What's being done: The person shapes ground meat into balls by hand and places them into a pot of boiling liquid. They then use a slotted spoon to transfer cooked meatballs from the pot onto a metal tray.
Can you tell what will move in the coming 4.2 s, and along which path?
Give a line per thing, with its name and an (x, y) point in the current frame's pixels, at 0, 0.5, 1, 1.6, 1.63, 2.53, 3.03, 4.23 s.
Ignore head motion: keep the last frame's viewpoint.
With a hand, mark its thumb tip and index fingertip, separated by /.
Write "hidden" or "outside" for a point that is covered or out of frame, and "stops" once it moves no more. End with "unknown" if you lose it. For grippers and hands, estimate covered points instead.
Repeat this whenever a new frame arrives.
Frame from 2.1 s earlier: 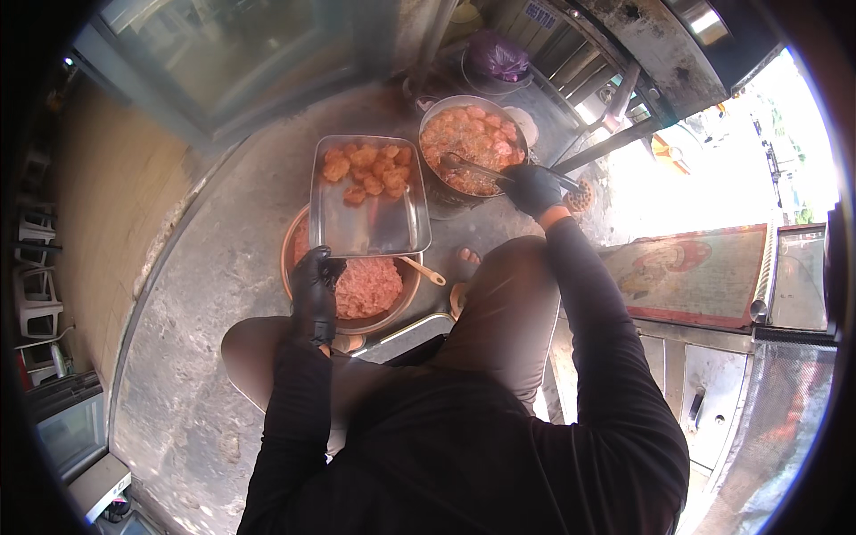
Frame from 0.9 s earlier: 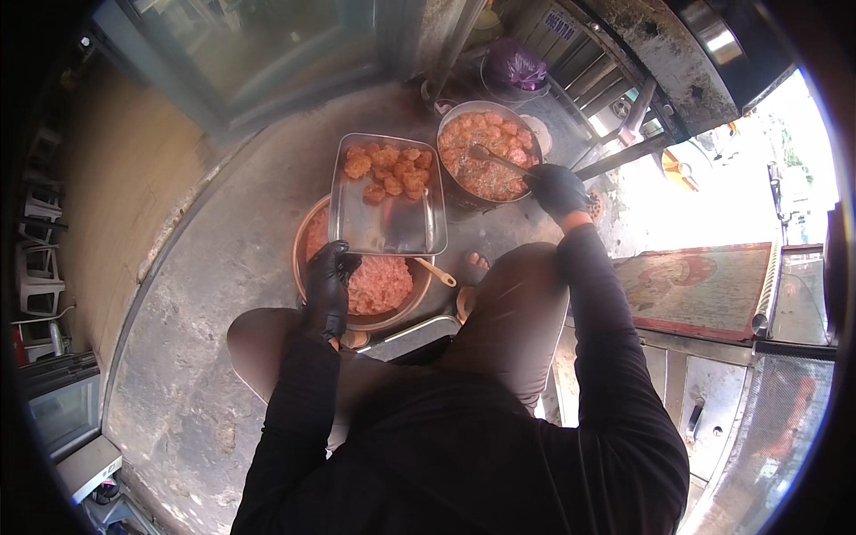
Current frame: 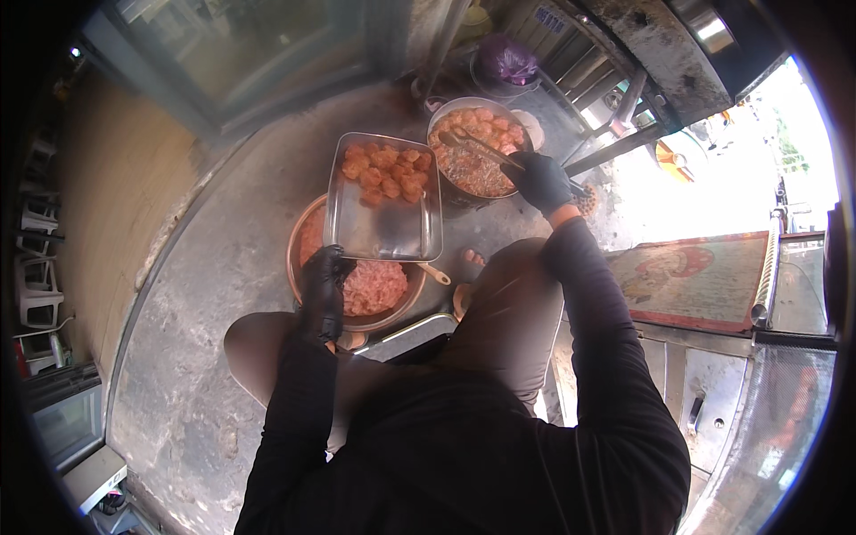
metal tongs: (479, 147) (470, 152) (485, 164) (488, 160) (484, 159) (467, 167) (489, 160) (475, 148)
browned meatball: hidden hidden hidden hidden hidden hidden (465, 142) (442, 133)
right hand: (503, 169)/(508, 164) (490, 167)/(496, 168) (498, 175)/(505, 176) (507, 181)/(509, 181) (507, 181)/(509, 180) (495, 182)/(497, 177) (518, 190)/(512, 182) (512, 172)/(507, 163)

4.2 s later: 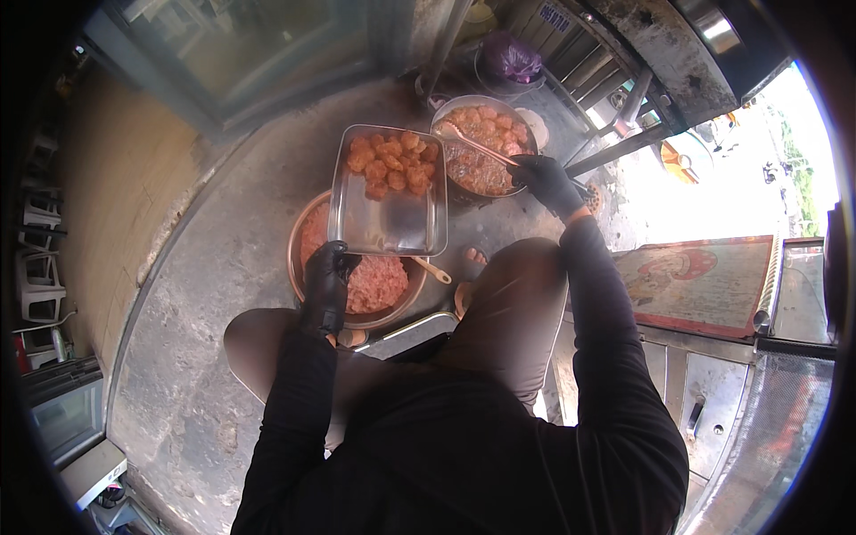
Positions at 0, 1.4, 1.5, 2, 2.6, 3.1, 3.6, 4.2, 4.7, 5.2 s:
metal tongs: (477, 146) (485, 161) (475, 167) (482, 148) (486, 153) (480, 162) (467, 164) (513, 154) (521, 157) (418, 169)
browned meatball: hidden hidden hidden hidden hidden hidden hidden (489, 136) (499, 141) (371, 167)
right hand: (514, 171)/(510, 161) (505, 178)/(512, 173) (500, 179)/(505, 177) (499, 163)/(510, 163) (503, 168)/(502, 169) (510, 185)/(503, 183) (492, 181)/(487, 181) (540, 181)/(539, 172) (546, 190)/(543, 179) (465, 190)/(465, 178)

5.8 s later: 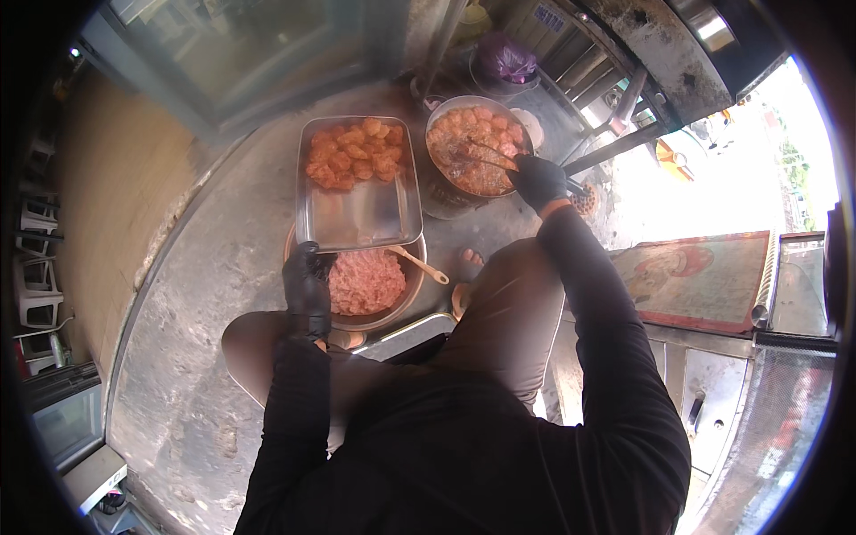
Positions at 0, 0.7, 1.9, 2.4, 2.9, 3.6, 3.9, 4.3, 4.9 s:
rectangular metal tray: (357, 185) (369, 188) (373, 189) (374, 190) (378, 195) (382, 195) (387, 195) (375, 189) (368, 191)
metal tongs: (488, 156) (500, 169) (491, 164) (484, 162) (505, 163) (506, 158) (436, 180) (501, 146) (479, 167)
browned meatball: hidden hidden (464, 154) (452, 154) (478, 145) (481, 142) (396, 184) (409, 195) (401, 194)
left hand: (308, 245)/(317, 238) (316, 246)/(323, 243) (319, 246)/(325, 243) (320, 247)/(326, 245) (314, 246)/(325, 232) (329, 249)/(337, 248) (330, 248)/(338, 248) (322, 248)/(330, 245) (315, 247)/(322, 241)
right hand: (512, 172)/(520, 170) (525, 185)/(534, 185) (509, 177)/(514, 176) (505, 177)/(510, 176) (522, 181)/(526, 182) (528, 182)/(531, 179) (485, 197)/(485, 181) (527, 167)/(531, 160) (506, 184)/(508, 188)

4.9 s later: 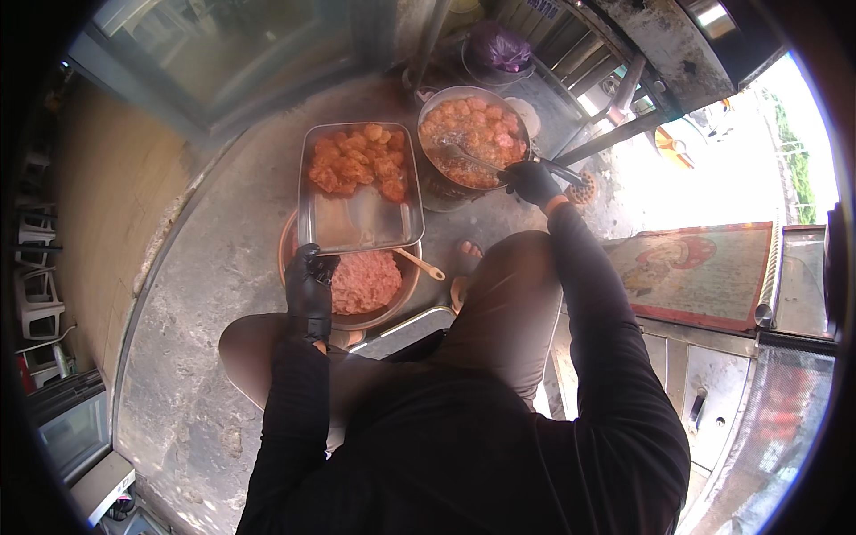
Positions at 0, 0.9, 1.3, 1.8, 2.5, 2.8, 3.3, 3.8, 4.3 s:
metal tongs: (473, 159) (479, 131) (492, 143) (474, 144) (490, 133) (481, 134) (478, 144) (472, 148) (470, 147)
right hand: (501, 176)/(505, 180) (497, 149)/(503, 145) (512, 158)/(516, 158) (497, 158)/(503, 155) (506, 147)/(513, 147) (499, 152)/(500, 152) (496, 161)/(494, 161) (496, 159)/(495, 165) (490, 160)/(487, 167)

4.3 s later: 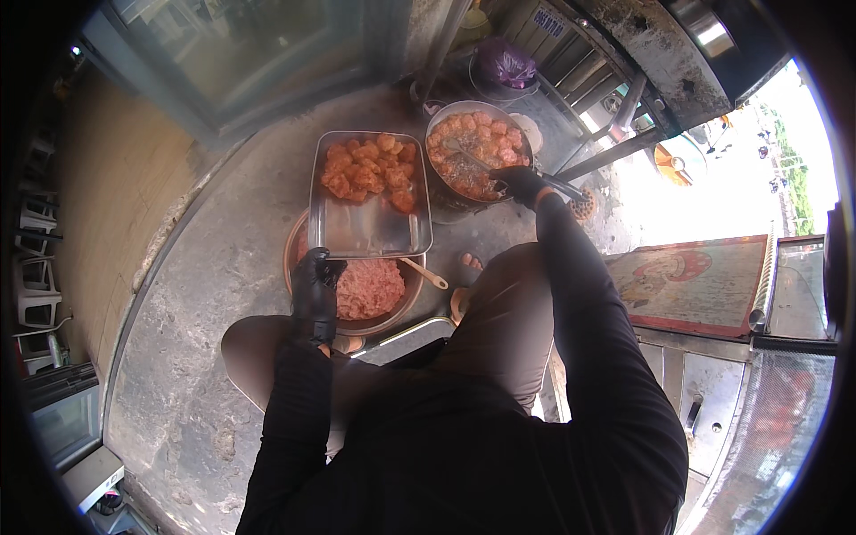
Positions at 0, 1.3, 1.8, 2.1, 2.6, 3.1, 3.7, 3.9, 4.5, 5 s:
metal tongs: (475, 160) (497, 146) (517, 154) (507, 153) (473, 152) (483, 176) (498, 184) (493, 187) (488, 177) (483, 174)
browned meatball: hidden hidden (498, 132) (484, 131) (433, 132) hidden hidden hidden hidden hidden
right hand: (494, 173)/(491, 181) (516, 172)/(520, 169) (534, 186)/(539, 181) (531, 184)/(533, 179) (506, 179)/(507, 167) (502, 192)/(511, 185) (523, 194)/(527, 184) (517, 196)/(520, 183) (511, 192)/(512, 199) (501, 191)/(508, 187)

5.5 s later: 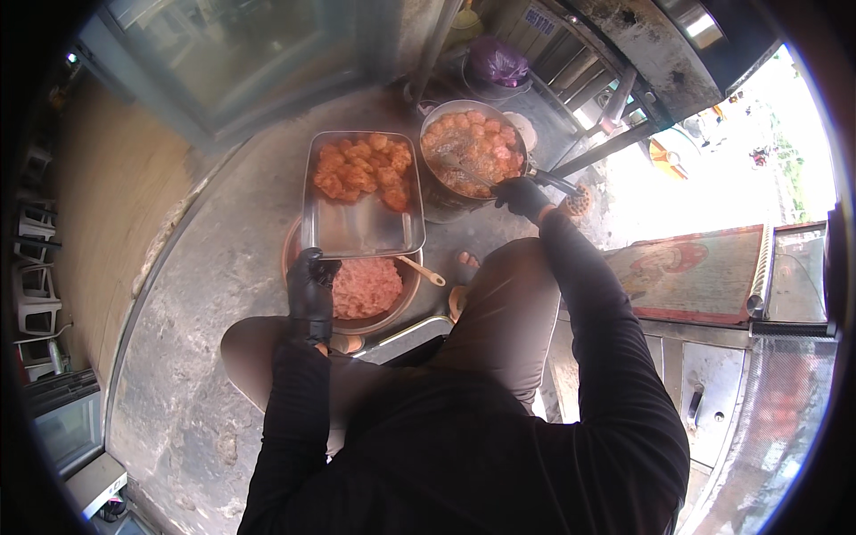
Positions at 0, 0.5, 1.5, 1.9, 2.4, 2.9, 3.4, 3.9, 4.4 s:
rectangular metal tray: (362, 195) (366, 194) (384, 197) (365, 192) stops
metal tongs: (473, 177) (493, 165) (473, 125) (504, 191) (491, 188) (487, 168) (462, 162) (509, 184) (477, 177)
browned meatball: hidden (470, 147) (429, 105) hidden hidden hidden hidden hidden hidden
right hand: (493, 191)/(494, 195) (517, 188)/(511, 188) (507, 157)/(506, 146) (529, 192)/(533, 192) (513, 190)/(512, 181) (507, 181)/(508, 185) (487, 174)/(490, 177) (534, 189)/(541, 187) (501, 188)/(506, 182)

